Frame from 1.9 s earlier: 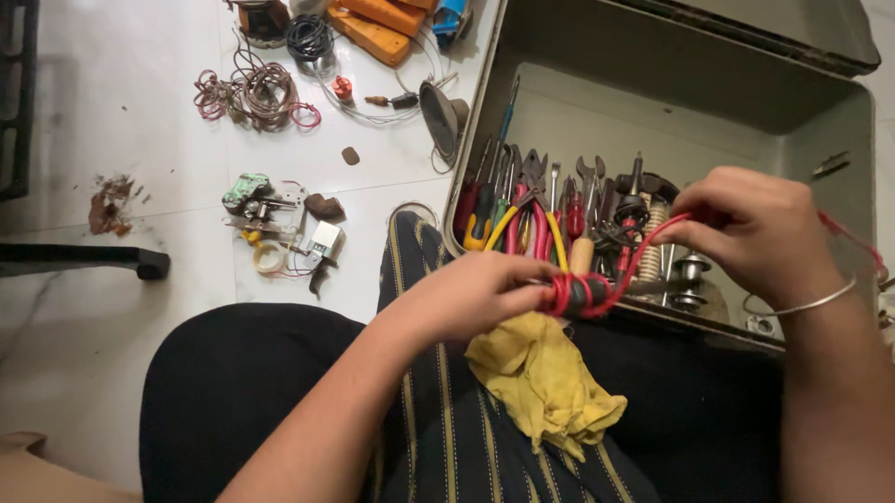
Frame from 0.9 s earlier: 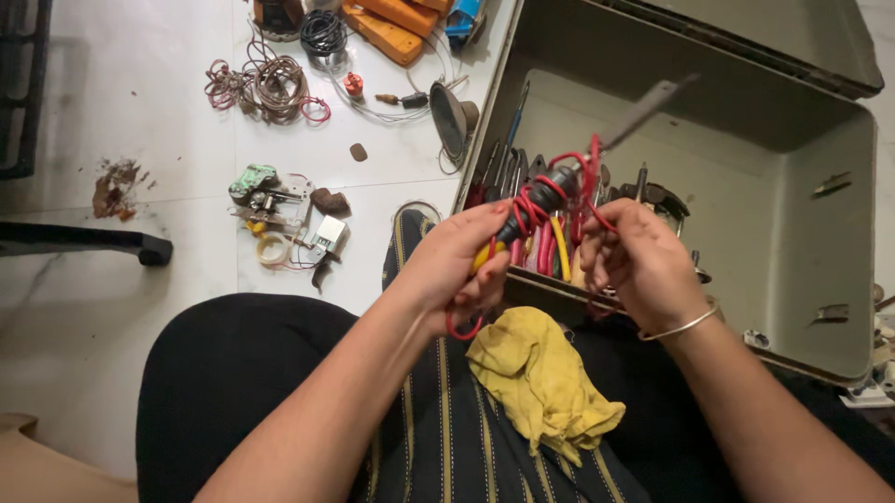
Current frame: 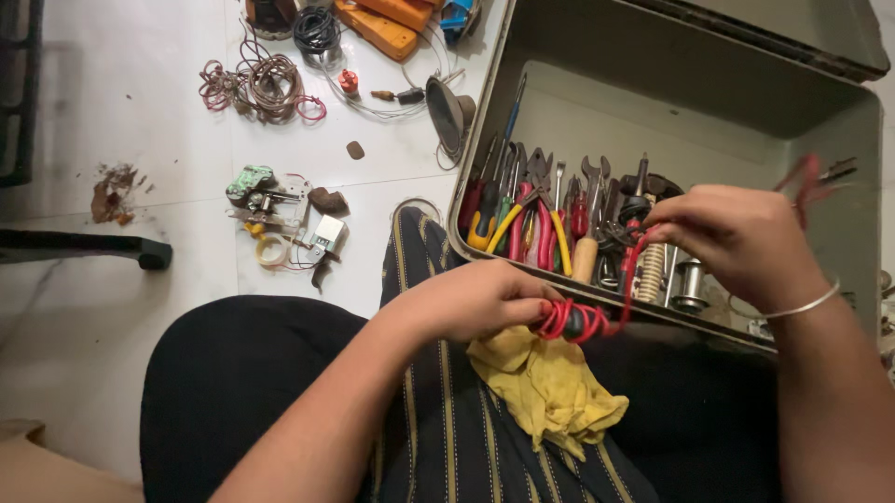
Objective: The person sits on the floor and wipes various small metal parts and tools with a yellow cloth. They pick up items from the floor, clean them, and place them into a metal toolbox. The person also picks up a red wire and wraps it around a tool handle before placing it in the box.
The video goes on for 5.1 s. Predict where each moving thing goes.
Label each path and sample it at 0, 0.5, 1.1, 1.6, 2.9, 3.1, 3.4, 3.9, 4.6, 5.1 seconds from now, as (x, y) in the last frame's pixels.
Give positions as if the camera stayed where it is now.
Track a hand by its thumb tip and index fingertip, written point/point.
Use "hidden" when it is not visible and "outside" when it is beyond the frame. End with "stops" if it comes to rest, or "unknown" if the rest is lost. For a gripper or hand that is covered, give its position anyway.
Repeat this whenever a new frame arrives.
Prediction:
soldering iron with red cord: (578, 323) (577, 222) (568, 265) (611, 314) (556, 265) (572, 313) (588, 329) (586, 231) (513, 196) (585, 324)
left hand: (543, 308)/(555, 306) (519, 236)/(538, 245) (539, 268)/(542, 250) (538, 286)/(565, 300) (527, 271)/(527, 260) (541, 307)/(550, 296) (544, 315)/(564, 323) (520, 241)/(544, 250) (501, 226)/(484, 201) (532, 315)/(544, 318)
right hand: (653, 234)/(652, 217) (564, 254)/(561, 266) (632, 246)/(641, 226) (620, 287)/(604, 287) (623, 211)/(632, 187) (654, 201)/(638, 194) (643, 200)/(632, 209) (553, 250)/(543, 264) (562, 249)/(563, 257) (708, 214)/(694, 224)

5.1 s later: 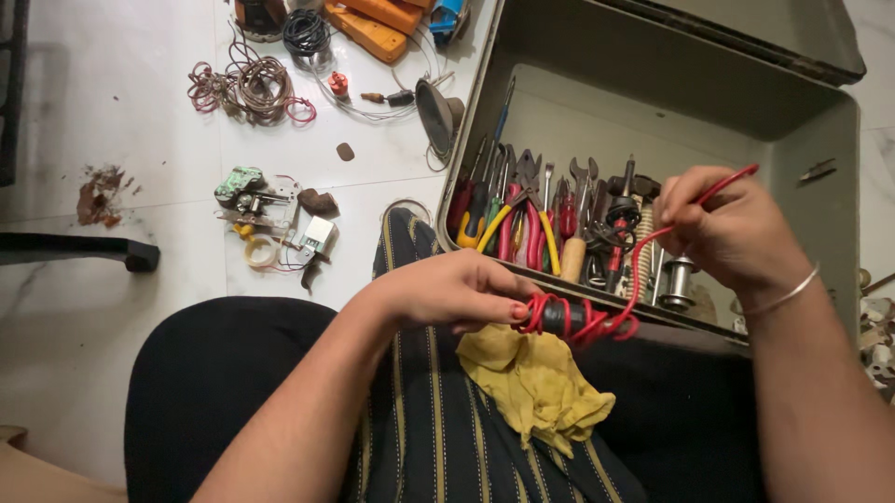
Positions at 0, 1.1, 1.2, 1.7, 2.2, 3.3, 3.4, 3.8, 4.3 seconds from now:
soldering iron with red cord: (571, 320) (569, 291) (575, 306) (610, 338) (577, 216) (560, 284) (577, 306) (561, 269) (558, 222)
left hand: (518, 312)/(531, 315) (531, 305)/(537, 275) (529, 313)/(538, 297) (545, 326)/(572, 335) (513, 240)/(532, 247) (533, 304)/(533, 278) (547, 320)/(549, 292) (530, 285)/(527, 266) (516, 240)/(524, 231)
right hand: (689, 210)/(677, 220) (633, 271)/(638, 273) (654, 263)/(660, 270) (655, 267)/(647, 282) (628, 180)/(624, 191) (610, 241)/(601, 234) (611, 248)/(598, 248) (630, 252)/(618, 252) (594, 267)/(591, 249)

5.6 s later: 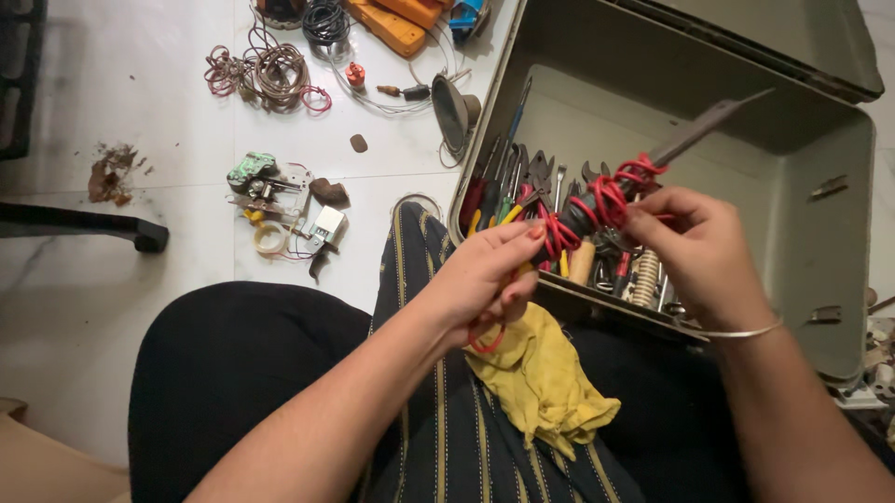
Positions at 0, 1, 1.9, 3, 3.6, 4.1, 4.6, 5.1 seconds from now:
soldering iron with red cord: (594, 205) (600, 303) (590, 198) (586, 210) (601, 223) (598, 221) (572, 208) (587, 203)
left hand: (536, 235)/(562, 237) (554, 313)/(569, 290) (537, 223)/(554, 236) (544, 239)/(557, 220) (562, 258)/(563, 225) (559, 261)/(556, 224) (539, 232)/(546, 219) (557, 274)/(558, 226)
right hand: (632, 216)/(628, 213) (648, 283)/(642, 279) (633, 207)/(621, 211) (629, 232)/(616, 206) (636, 213)/(638, 214) (636, 219)/(633, 213) (659, 208)/(671, 202) (583, 236)/(564, 244)

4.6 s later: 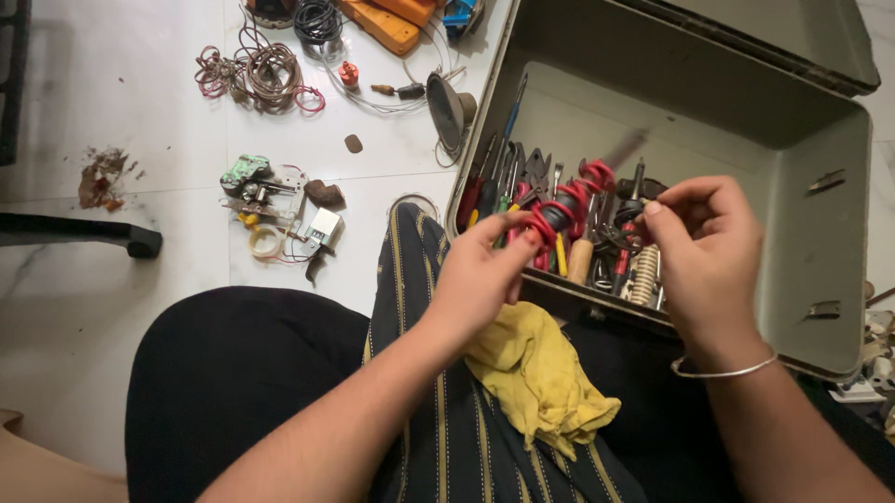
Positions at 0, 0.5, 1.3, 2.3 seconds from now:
soldering iron with red cord: (566, 207) (581, 201) (666, 208) (661, 226)
left hand: (534, 231)/(540, 218) (552, 273)/(553, 225) (530, 253)/(515, 202) (526, 257)/(514, 221)
right hand: (653, 205)/(664, 199) (578, 234)/(559, 243) (665, 216)/(663, 229) (648, 264)/(666, 265)

